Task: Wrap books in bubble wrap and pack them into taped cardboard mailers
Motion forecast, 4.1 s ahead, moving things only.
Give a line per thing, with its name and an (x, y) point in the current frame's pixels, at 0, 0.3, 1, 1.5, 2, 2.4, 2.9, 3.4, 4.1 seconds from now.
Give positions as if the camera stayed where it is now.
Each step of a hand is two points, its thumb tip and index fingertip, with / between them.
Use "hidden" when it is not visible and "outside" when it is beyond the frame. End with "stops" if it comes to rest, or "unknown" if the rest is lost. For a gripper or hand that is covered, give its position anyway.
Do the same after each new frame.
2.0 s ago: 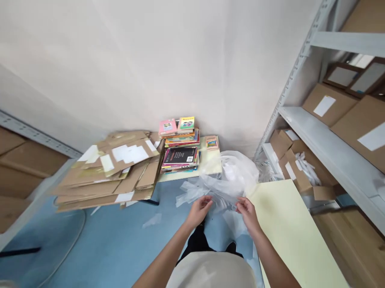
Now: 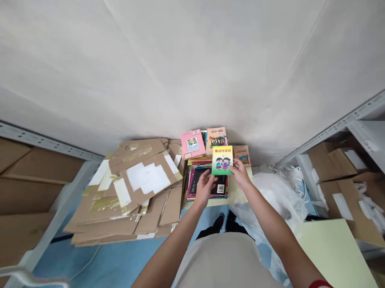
small yellow and green children's book: (222, 160) (235, 190) outside outside outside outside outside outside outside
left hand: (215, 175)/(211, 170) (222, 202)/(222, 199) outside/(296, 286) outside outside outside outside outside outside
right hand: (228, 166)/(230, 161) (239, 201)/(242, 195) outside outside outside outside outside outside outside

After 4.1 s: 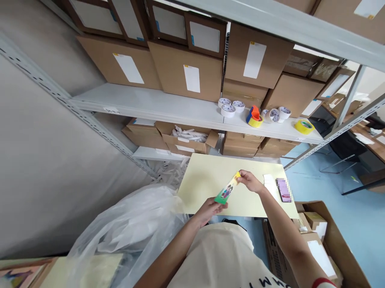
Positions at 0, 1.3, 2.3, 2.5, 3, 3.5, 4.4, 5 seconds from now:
small yellow and green children's book: (228, 189) (232, 179) (200, 174) (199, 169) (199, 168) stops
orange and blue tape dispenser: (254, 117) (254, 117) (254, 117) (254, 117) (254, 117) (254, 117) (251, 115) (260, 155)
left hand: (224, 199)/(225, 200) (222, 182)/(220, 185) (194, 182)/(193, 181) (194, 176)/(193, 175) (194, 175)/(193, 173) (193, 176)/(191, 174) (251, 113)/(248, 113) (259, 162)/(253, 156)
right hand: (237, 178)/(236, 178) (238, 184)/(236, 179) (204, 184)/(204, 179) (204, 178)/(206, 172) (202, 178)/(204, 171) (204, 184)/(209, 176) (255, 117)/(256, 116) (266, 165)/(268, 159)

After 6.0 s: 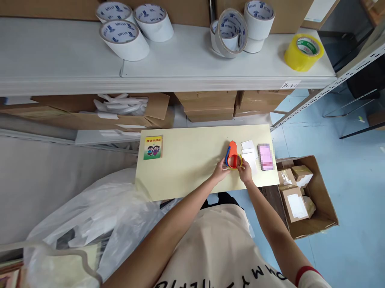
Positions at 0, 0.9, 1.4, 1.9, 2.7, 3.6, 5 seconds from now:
white sheet of cushioning wrap: hidden hidden hidden hidden (91, 255) outside (155, 189)
left hand: (231, 170)/(225, 158) (211, 186)/(208, 181) (160, 231)/(158, 224) outside/(104, 281) (73, 269)/(72, 261) outside (92, 216)/(109, 215)
right hand: (237, 166)/(241, 158) (233, 175)/(237, 162) (187, 201)/(184, 188) (141, 247)/(131, 239) (99, 245)/(95, 254) outside (202, 183)/(209, 176)

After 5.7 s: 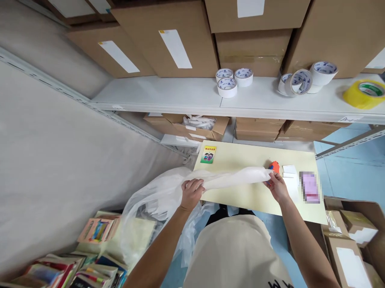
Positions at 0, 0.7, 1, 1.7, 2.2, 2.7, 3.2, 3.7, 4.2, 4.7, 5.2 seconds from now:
small yellow and green children's book: (209, 154) (209, 154) (209, 154) (209, 154) (209, 154) (209, 154) (207, 156) (228, 171) (248, 186) (248, 187) (253, 188)
white sheet of cushioning wrap: (227, 178) (215, 194) (216, 191) (215, 185) (219, 183) (214, 184) (214, 184) (214, 184) (214, 184) (216, 185) (218, 184)
left hand: (200, 187)/(203, 192) (212, 208)/(216, 205) (217, 202)/(219, 189) (219, 192)/(212, 175) (215, 190)/(209, 175) (206, 167)/(203, 160) (205, 160)/(206, 159) (221, 174)/(225, 171) (244, 192)/(243, 183) (245, 203)/(245, 190) (256, 199)/(256, 191)
right hand: (270, 173)/(271, 176) (239, 191)/(232, 192) (238, 208)/(234, 202) (249, 201)/(249, 181) (249, 199)/(252, 182) (214, 173)/(220, 164) (210, 159)/(215, 157) (231, 178)/(234, 175) (255, 196)/(254, 190) (252, 192)/(255, 190) (256, 196)/(259, 193)

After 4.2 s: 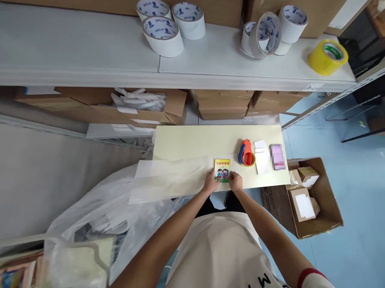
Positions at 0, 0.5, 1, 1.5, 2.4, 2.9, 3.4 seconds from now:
small yellow and green children's book: (222, 170) (223, 172) (228, 172) (211, 170) (217, 170) stops
white sheet of cushioning wrap: (183, 178) (185, 179) (186, 179) (182, 180) (192, 179) (194, 182) (203, 176)
left hand: (219, 178)/(217, 169) (221, 188)/(220, 175) (231, 183)/(231, 174) (202, 173)/(213, 176) (216, 174)/(218, 176) (210, 176)/(214, 178) (213, 177)/(212, 175)
right hand: (231, 178)/(229, 173) (227, 176)/(230, 172) (231, 179)/(234, 176) (214, 174)/(210, 175) (224, 179)/(225, 172) (210, 186)/(212, 177) (218, 180)/(220, 175)

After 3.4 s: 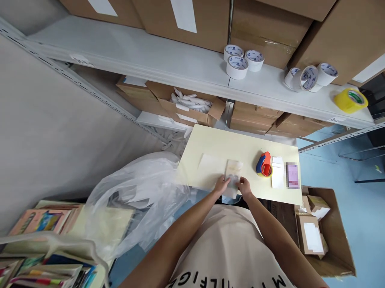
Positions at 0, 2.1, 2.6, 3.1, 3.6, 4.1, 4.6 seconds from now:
small yellow and green children's book: (233, 174) (223, 166) (215, 160) (198, 137) stops
white sheet of cushioning wrap: (224, 173) (223, 169) (215, 163) (197, 139) stops
right hand: (235, 181)/(237, 178) (231, 181)/(231, 175) (220, 173)/(221, 166) (201, 148)/(202, 146) (203, 154)/(210, 148) (219, 171)/(219, 168) (212, 190)/(212, 185)

